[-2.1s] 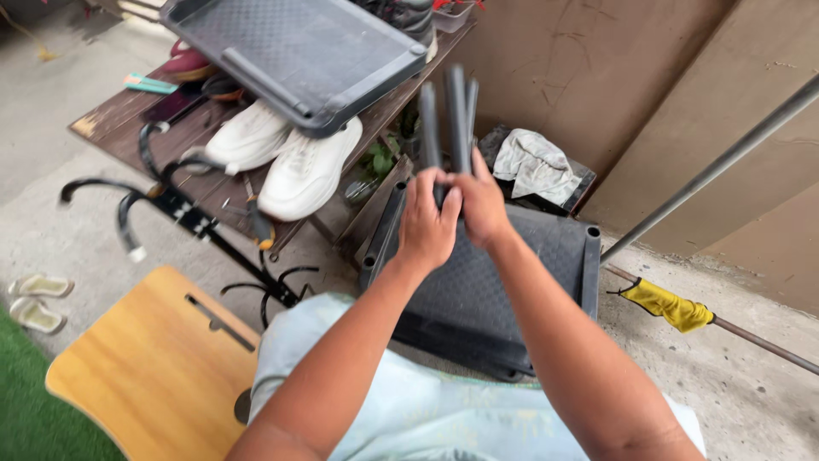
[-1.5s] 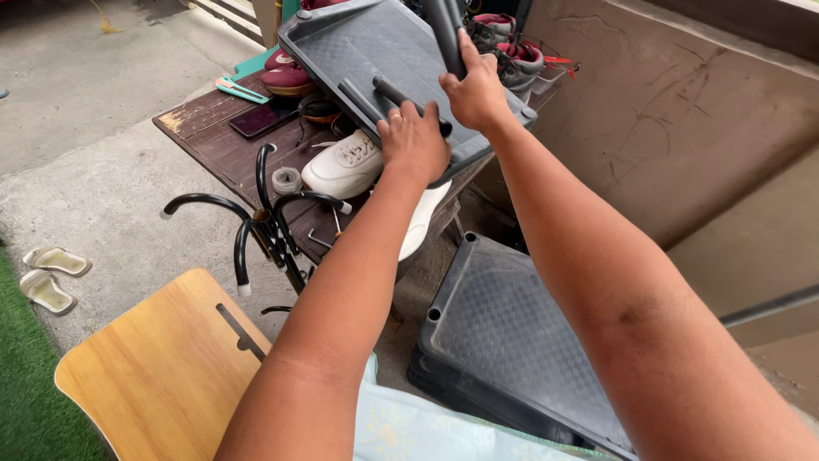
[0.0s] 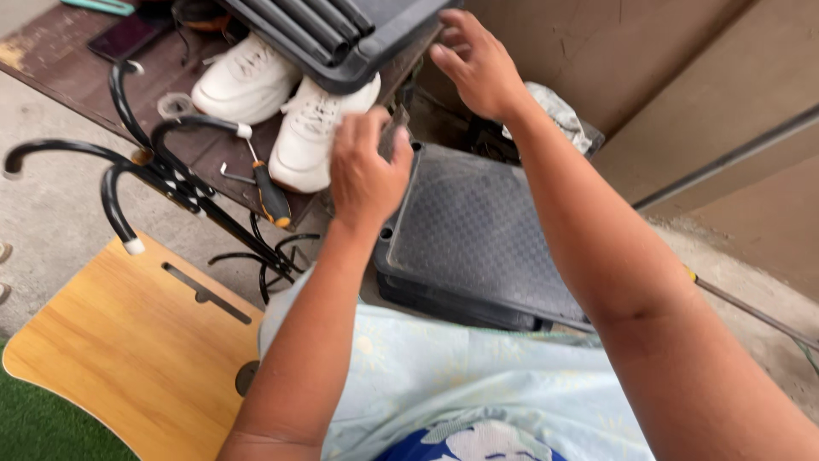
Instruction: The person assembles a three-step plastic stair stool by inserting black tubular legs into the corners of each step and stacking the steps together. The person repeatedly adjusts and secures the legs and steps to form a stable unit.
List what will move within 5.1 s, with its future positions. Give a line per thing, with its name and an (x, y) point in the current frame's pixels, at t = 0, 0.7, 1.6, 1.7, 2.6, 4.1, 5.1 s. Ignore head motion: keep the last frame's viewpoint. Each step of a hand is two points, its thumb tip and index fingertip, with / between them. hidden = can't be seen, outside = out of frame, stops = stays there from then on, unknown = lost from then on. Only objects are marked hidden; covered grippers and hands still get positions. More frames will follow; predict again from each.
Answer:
dark gray plastic step tray: (480, 233) (495, 221) (482, 219) (496, 202) (486, 222) (497, 221) (574, 96)
left hand: (402, 140)/(379, 118) (404, 223)/(383, 221) (392, 234)/(373, 230) (387, 233)/(374, 234) (620, 267)/(614, 238) (386, 219)/(362, 210) (420, 219)/(392, 190)
right hand: (443, 62)/(452, 25) (592, 275)/(593, 278) (592, 263)/(603, 272) (589, 263)/(602, 271) (581, 257)/(573, 261) (603, 266)/(617, 226) (681, 217)/(677, 179)

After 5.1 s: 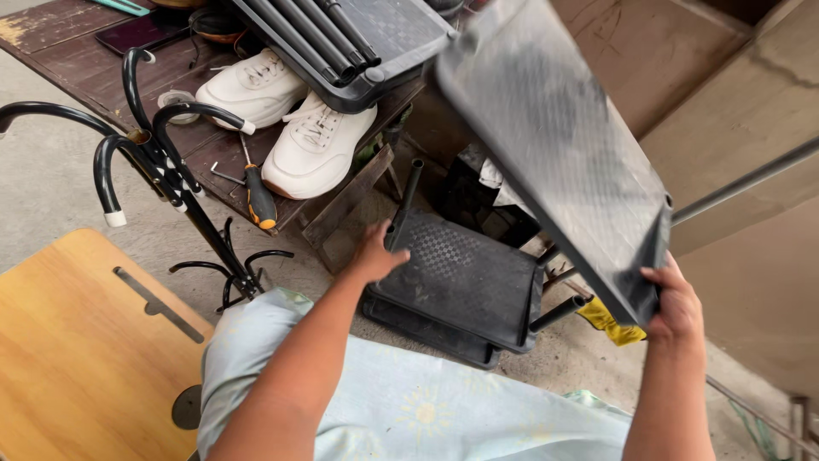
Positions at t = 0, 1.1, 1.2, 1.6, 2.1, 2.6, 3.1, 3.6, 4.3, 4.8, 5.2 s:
dark gray plastic step tray: (557, 154) outside outside outside (320, 72) stops
black tubular leg: (559, 311) (559, 311) (559, 311) (559, 311) (559, 311) (524, 323) (529, 321) (508, 321) (498, 315) (486, 245) (423, 222)
black tubular leg: hidden (398, 217) (398, 217) (398, 217) (396, 242) (336, 256) (349, 239) (329, 252) stops
left hand: (404, 249)/(380, 218) (419, 248)/(390, 211) (420, 248)/(390, 210) (417, 244)/(388, 207) (401, 246)/(396, 234) (345, 259)/(338, 246) (362, 247)/(354, 234) (415, 307)/(421, 281) (416, 329)/(442, 312) (478, 254)/(479, 248) (436, 220)/(434, 220)
right hand: (645, 272)/(642, 238) (370, 16)/(417, 18) (367, 17)/(419, 15) (366, 1)/outside (458, 158)/(466, 142) (533, 313)/(540, 302) (553, 299)/(539, 306) (509, 314)/(512, 327) (516, 319)/(516, 314) (488, 292)/(499, 260) (499, 238)/(505, 224)

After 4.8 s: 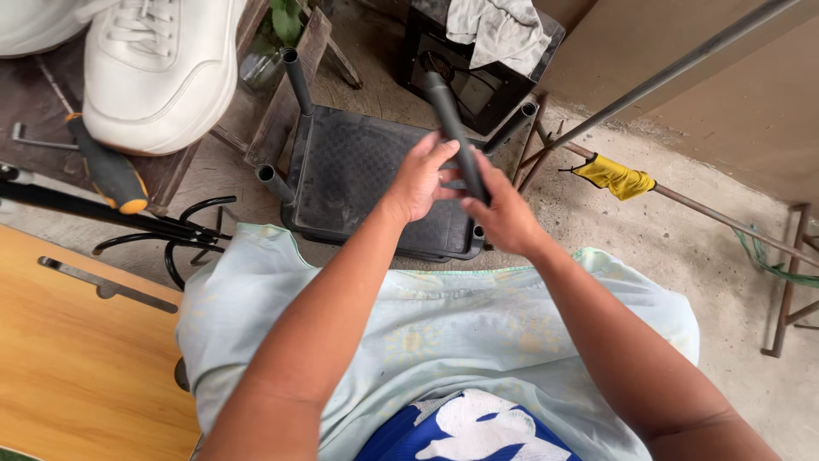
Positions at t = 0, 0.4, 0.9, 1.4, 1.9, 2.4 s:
black tubular leg: (457, 138) (366, 123) outside outside outside outside
dark gray plastic step tray with legs: (377, 179) (377, 179) (377, 179) (377, 179) (355, 206) (428, 220)
black tubular leg: (275, 184) (275, 184) (275, 184) (275, 184) (323, 202) (379, 222)
left hand: (449, 152)/(450, 141) (381, 117)/(380, 118) outside (249, 140)/(248, 106) (263, 222)/(253, 210) (360, 244)/(336, 199)
right hand: (466, 203)/(477, 156) (473, 126)/(480, 103) outside outside (252, 213)/(244, 183) (373, 211)/(381, 210)

